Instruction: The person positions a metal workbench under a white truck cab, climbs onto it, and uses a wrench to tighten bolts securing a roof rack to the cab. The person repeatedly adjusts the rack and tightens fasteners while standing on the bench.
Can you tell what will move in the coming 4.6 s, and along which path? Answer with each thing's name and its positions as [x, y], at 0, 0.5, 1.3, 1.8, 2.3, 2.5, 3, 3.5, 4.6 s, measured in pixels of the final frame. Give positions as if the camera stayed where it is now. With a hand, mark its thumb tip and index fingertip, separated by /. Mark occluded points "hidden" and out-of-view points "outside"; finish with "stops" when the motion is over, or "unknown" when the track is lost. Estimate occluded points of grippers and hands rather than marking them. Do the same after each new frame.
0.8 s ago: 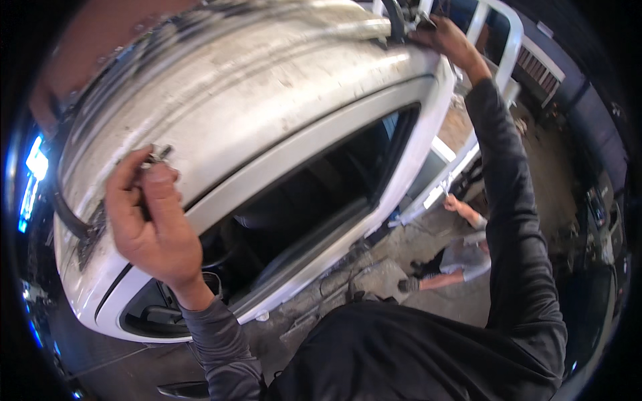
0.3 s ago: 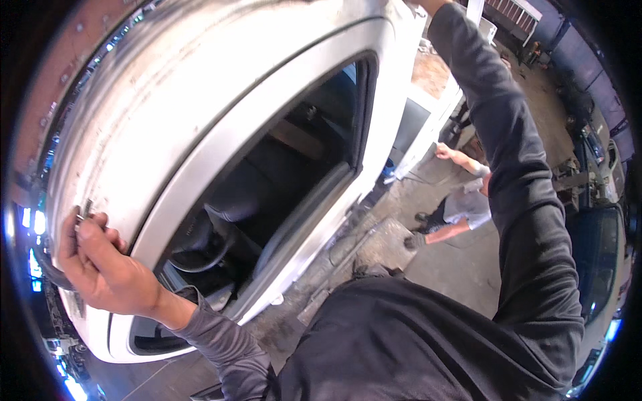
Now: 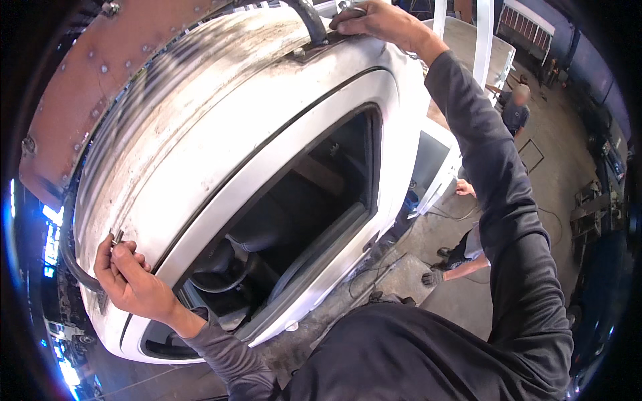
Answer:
metal socket wrench: [350, 11] [351, 13] [378, 229] [387, 277] [417, 287] [435, 333] [410, 317] [410, 321] [454, 241]
small metal bolts: [117, 241] [122, 233] [213, 280] [369, 275] [394, 280] hidden hidden hidden hidden
left hand: [116, 244]/[110, 234] [119, 240]/[112, 229] [206, 287]/[199, 271] [370, 275]/[373, 272] [397, 277]/[397, 273] [387, 227]/[391, 224] [289, 96]/[296, 85] [296, 97]/[302, 87] [282, 41]/[288, 30]
right hand: [345, 26]/[344, 23] [345, 29]/[338, 23] [355, 237]/[350, 220] [381, 280]/[381, 271] [406, 293]/[409, 292] [419, 324]/[418, 325] [406, 321]/[405, 314] [402, 318]/[400, 310] [454, 253]/[450, 242]

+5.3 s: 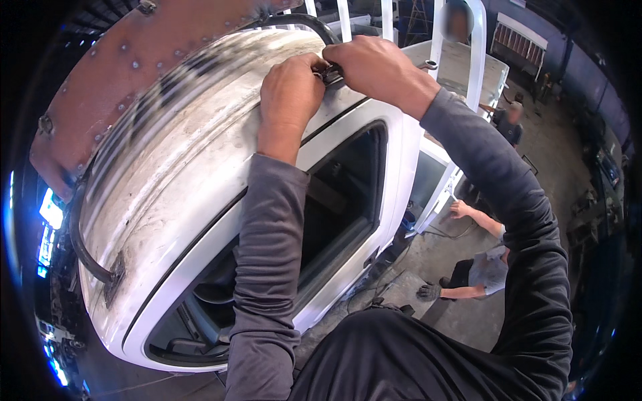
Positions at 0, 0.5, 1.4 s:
right hand: [346, 66]/[331, 60] [347, 61]/[351, 55] [378, 59]/[358, 51]

